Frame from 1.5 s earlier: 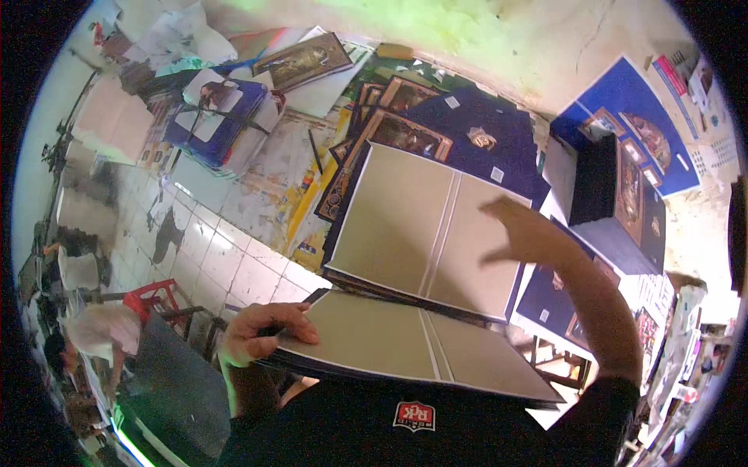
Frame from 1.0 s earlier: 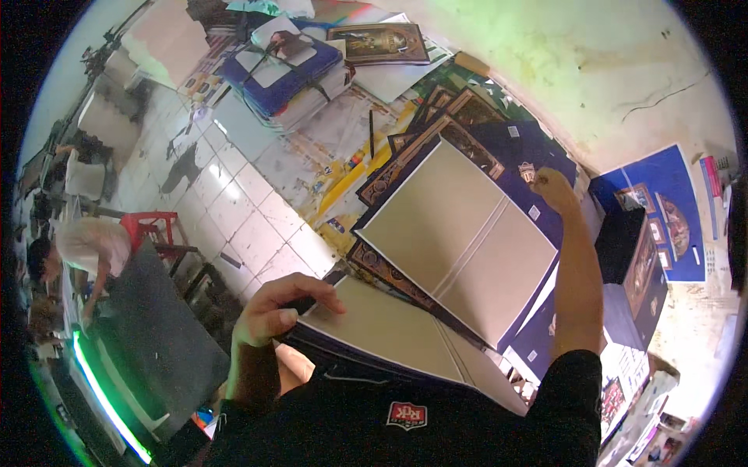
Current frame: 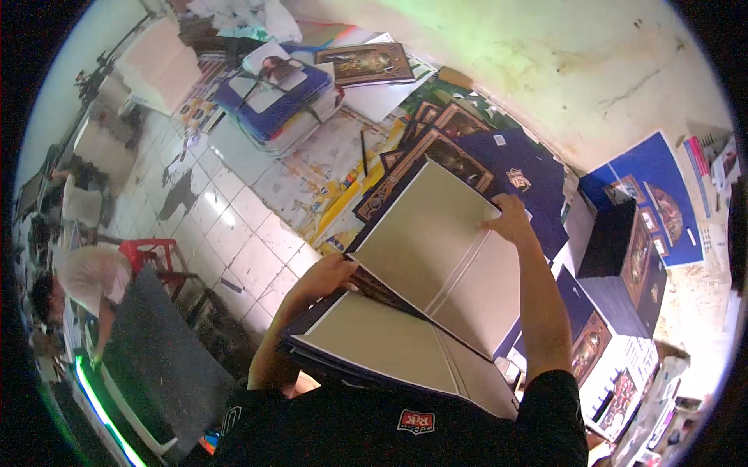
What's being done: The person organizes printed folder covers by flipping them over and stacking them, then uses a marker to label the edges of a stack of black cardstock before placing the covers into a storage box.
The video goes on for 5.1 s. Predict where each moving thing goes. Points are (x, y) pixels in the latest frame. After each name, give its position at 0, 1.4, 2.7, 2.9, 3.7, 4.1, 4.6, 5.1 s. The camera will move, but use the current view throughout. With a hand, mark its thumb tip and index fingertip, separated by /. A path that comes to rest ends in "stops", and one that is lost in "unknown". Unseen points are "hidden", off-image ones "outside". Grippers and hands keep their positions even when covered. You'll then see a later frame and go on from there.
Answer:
stack of navy printed covers: (403, 350) (389, 364) (412, 375) (410, 373) (419, 372) (418, 373) (401, 380) (400, 382)
navy cover with beige lining: (450, 257) (577, 353) (554, 352) stops
navy cover with beige lining: hidden (379, 356) (458, 269) (473, 261) (459, 252) (445, 253) (439, 248) (446, 243)
navy cover with beige lining: hidden hidden (415, 368) (414, 367) (422, 369) (418, 371) (396, 376) (397, 378)
left hand: (355, 264)/(356, 266) (278, 282)/(283, 259) (284, 329)/(273, 261) (291, 334)/(285, 268) (286, 343)/(292, 290) (272, 335)/(280, 295) (236, 331)/(254, 295) (227, 345)/(254, 315)
right hand: (481, 223)/(497, 198) (620, 352)/(623, 339) (535, 270)/(534, 250) (557, 252)/(556, 233) (480, 337)/(473, 325) (469, 335)/(464, 323) (466, 336)/(467, 327) (481, 328)/(481, 314)

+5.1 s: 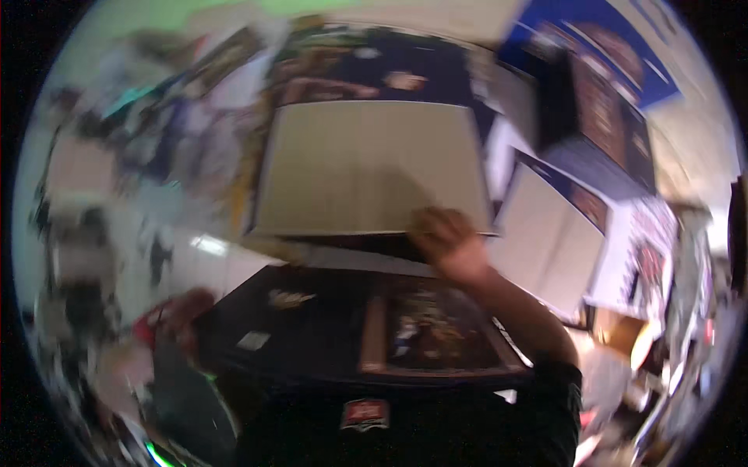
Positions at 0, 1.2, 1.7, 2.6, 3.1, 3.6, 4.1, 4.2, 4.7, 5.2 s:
stack of navy printed covers: (356, 327) (347, 316) (370, 299) (340, 303) (362, 302) (350, 309) (349, 316) (348, 319) (350, 322) (400, 179)
navy cover with beige lining: (372, 169) (355, 197) (355, 197) (355, 197) (355, 197) (355, 197) hidden hidden hidden hidden
navy cover with beige lining: (360, 323) (363, 313) (372, 206) (437, 118) (425, 104) (342, 149) (342, 149) (342, 149) hidden hidden
navy cover with beige lining: hidden hidden (372, 295) (351, 293) (367, 293) (359, 303) (350, 247) (368, 215) (369, 180) hidden
left hand: (181, 333)/(192, 301) (183, 303)/(186, 271) (178, 270)/(184, 235) (183, 290)/(203, 260) (180, 294)/(199, 258) (182, 293)/(204, 258) (183, 291)/(191, 249) (180, 292)/(185, 250) (205, 299)/(216, 259) (232, 148)/(242, 141)
right hand: (431, 242)/(422, 226) (397, 325)/(382, 261) (413, 158)/(405, 141) (499, 63)/(485, 41) (495, 46)/(485, 27) (402, 242)/(386, 199) (404, 239)/(400, 208) (418, 183)/(415, 166) (496, 241)/(482, 169) (525, 253)/(529, 235)

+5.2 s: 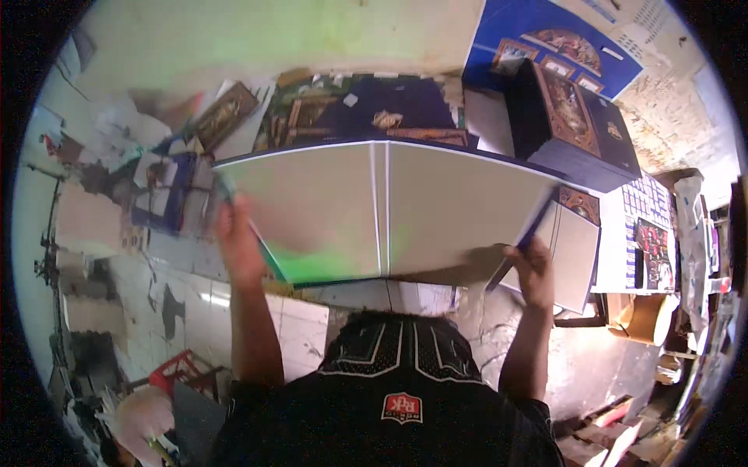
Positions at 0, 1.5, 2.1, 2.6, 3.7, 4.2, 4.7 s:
stack of navy printed covers: (383, 210) (360, 219) (369, 214) (363, 211) (387, 192) (359, 210) (359, 210)
black cloth: hidden hidden hidden hidden (593, 220) (599, 215) (537, 297)
left hand: (231, 204)/(238, 198) (272, 253)/(259, 243) (270, 256)/(263, 250) (240, 236)/(239, 227) (454, 246)/(447, 228) (425, 278)/(413, 263) (521, 255)/(538, 245)
right hand: (510, 251)/(510, 234) (471, 219)/(472, 215) (475, 215)/(481, 205) (451, 221)/(459, 213) (586, 236)/(588, 217) (607, 217)/(602, 210) (523, 277)/(519, 276)

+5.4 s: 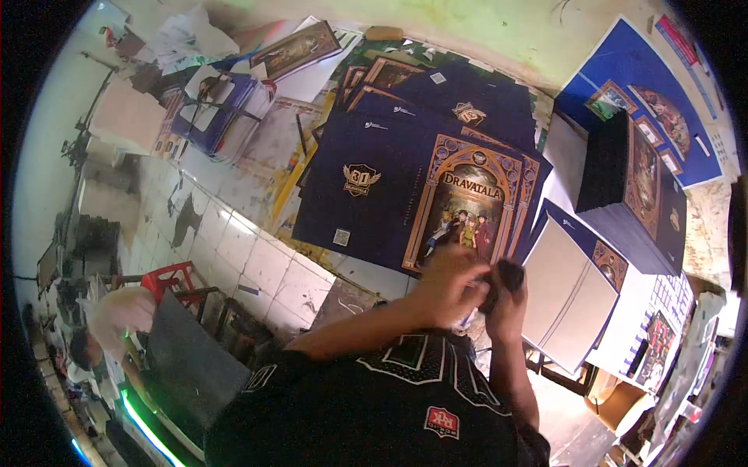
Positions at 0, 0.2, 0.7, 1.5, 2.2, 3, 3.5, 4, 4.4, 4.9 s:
black cloth: (505, 278) (439, 159) (502, 220) (501, 259) (510, 226) (507, 222) (515, 212) (531, 194) (534, 196) (541, 177)
left hand: (474, 277)/(477, 261) (379, 225)/(370, 198) (470, 214)/(474, 185) (489, 198)/(492, 171) (487, 198)/(489, 171) (487, 198)/(488, 173) (491, 197)/(491, 171) (488, 193)/(488, 168) stops
right hand: (493, 266)/(501, 252) (432, 169)/(447, 151) (495, 238)/(504, 218) (496, 258)/(501, 249) (507, 225)/(513, 221) (506, 219)/(512, 215) (513, 213)/(521, 211) (524, 209)/(532, 206) (525, 211)/(531, 213) (533, 182)/(537, 185)

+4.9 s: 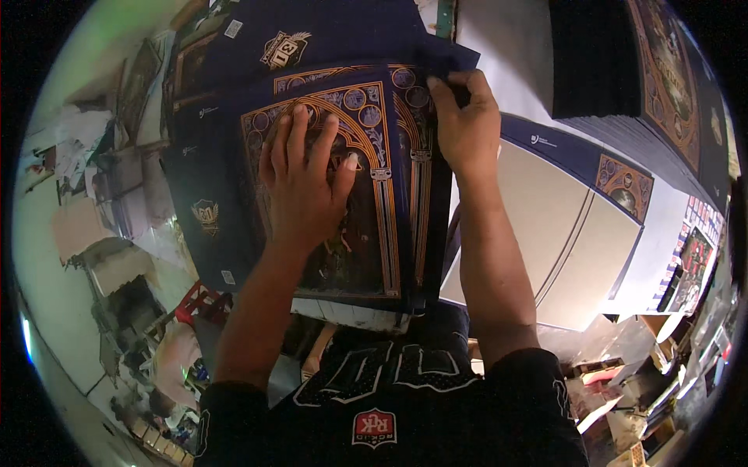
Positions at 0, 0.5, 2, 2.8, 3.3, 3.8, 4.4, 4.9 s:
stack of navy printed covers: (257, 198) (257, 198) (261, 219) (277, 232) (242, 248) (224, 348) (213, 276) (97, 296)
black cloth: (450, 79) (431, 83) hidden hidden (401, 321) (421, 325) hidden hidden
left hand: (344, 159)/(329, 121) (345, 157)/(329, 120) (233, 277)/(190, 236) (197, 194)/(190, 181) (175, 211)/(184, 204) (159, 286)/(163, 279) (159, 274)/(150, 256) unknown
right hand: (435, 94)/(448, 94) (424, 106)/(440, 96) (406, 295)/(461, 244) (401, 290)/(408, 267) (355, 344)/(359, 318) (380, 339)/(366, 319) (335, 318)/(347, 284) (242, 323)/(238, 262)

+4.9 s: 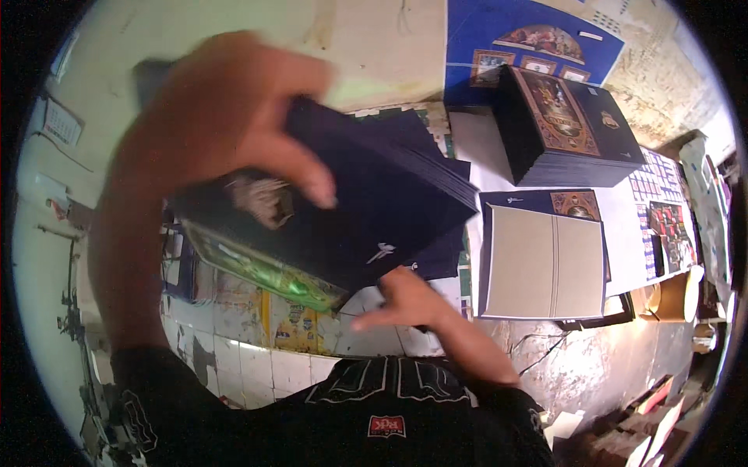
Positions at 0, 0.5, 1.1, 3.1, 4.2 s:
stack of navy printed covers: (316, 210) (374, 212) (440, 212) stops
navy cover with beige lining: (543, 263) (543, 263) (548, 264) (371, 241) (371, 241)
black cloth: hidden (386, 294) (585, 330) (483, 236) (487, 221)
left hand: (299, 192)/(287, 109) (409, 231)/(425, 185) (514, 315)/(519, 291) (464, 336)/(448, 320) (514, 334)/(502, 306)
right hand: (363, 313)/(365, 268) (385, 241)/(378, 255) (597, 310)/(597, 304) (487, 246)/(483, 233) (496, 239)/(494, 229)

